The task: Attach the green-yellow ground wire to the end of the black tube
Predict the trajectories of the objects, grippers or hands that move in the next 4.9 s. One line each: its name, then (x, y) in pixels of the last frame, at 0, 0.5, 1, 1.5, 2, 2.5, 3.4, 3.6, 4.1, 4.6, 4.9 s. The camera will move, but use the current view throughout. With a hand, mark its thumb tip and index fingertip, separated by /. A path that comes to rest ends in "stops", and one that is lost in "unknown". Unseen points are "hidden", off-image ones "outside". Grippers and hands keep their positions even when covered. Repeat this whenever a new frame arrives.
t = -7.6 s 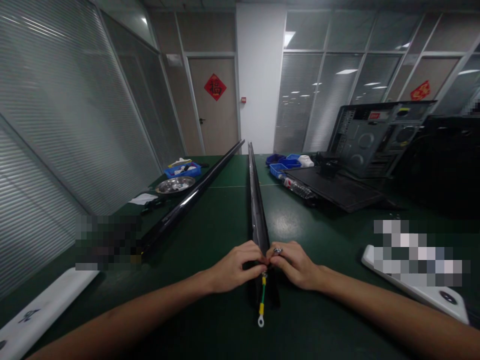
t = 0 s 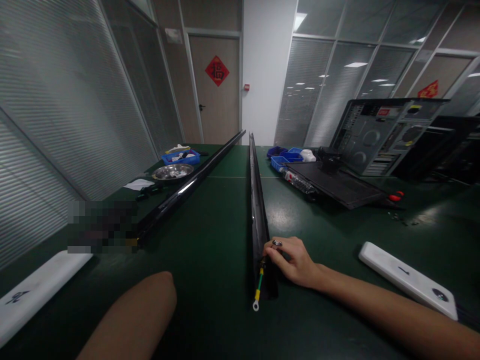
right hand: (268, 251)/(265, 258) (269, 249)/(266, 256) (270, 250)/(266, 255) (271, 248)/(268, 257) (272, 248)/(268, 256) (270, 250)/(266, 258) (283, 233)/(270, 248) (282, 241)/(267, 249) (277, 250)/(264, 252) stops

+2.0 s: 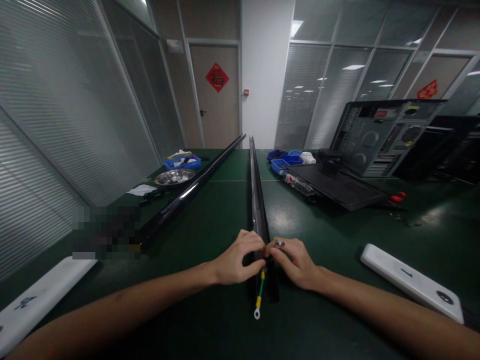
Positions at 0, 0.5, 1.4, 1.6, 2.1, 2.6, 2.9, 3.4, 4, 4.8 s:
right hand: (272, 252)/(268, 260) (270, 253)/(267, 262) (283, 236)/(270, 251) (282, 245)/(267, 253) (277, 254)/(264, 256) (275, 255)/(267, 256) (276, 256)/(267, 257) (277, 254)/(267, 257) (276, 253)/(266, 255) (274, 257)/(265, 256)

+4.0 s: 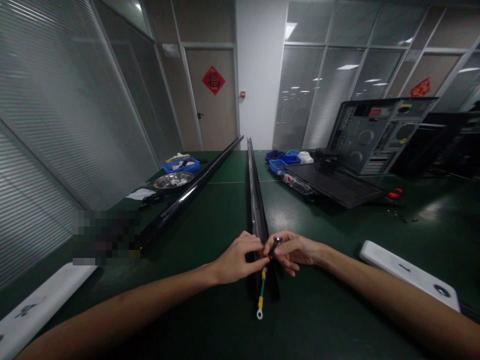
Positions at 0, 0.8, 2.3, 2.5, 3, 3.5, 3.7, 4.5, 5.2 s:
left hand: (269, 261)/(261, 263) (269, 261)/(264, 264) (270, 261)/(263, 262) (269, 260)/(263, 263) (270, 260)/(271, 266) (271, 261)/(263, 263) (270, 260)/(262, 262) (270, 259)/(272, 267) (270, 261)/(263, 264)

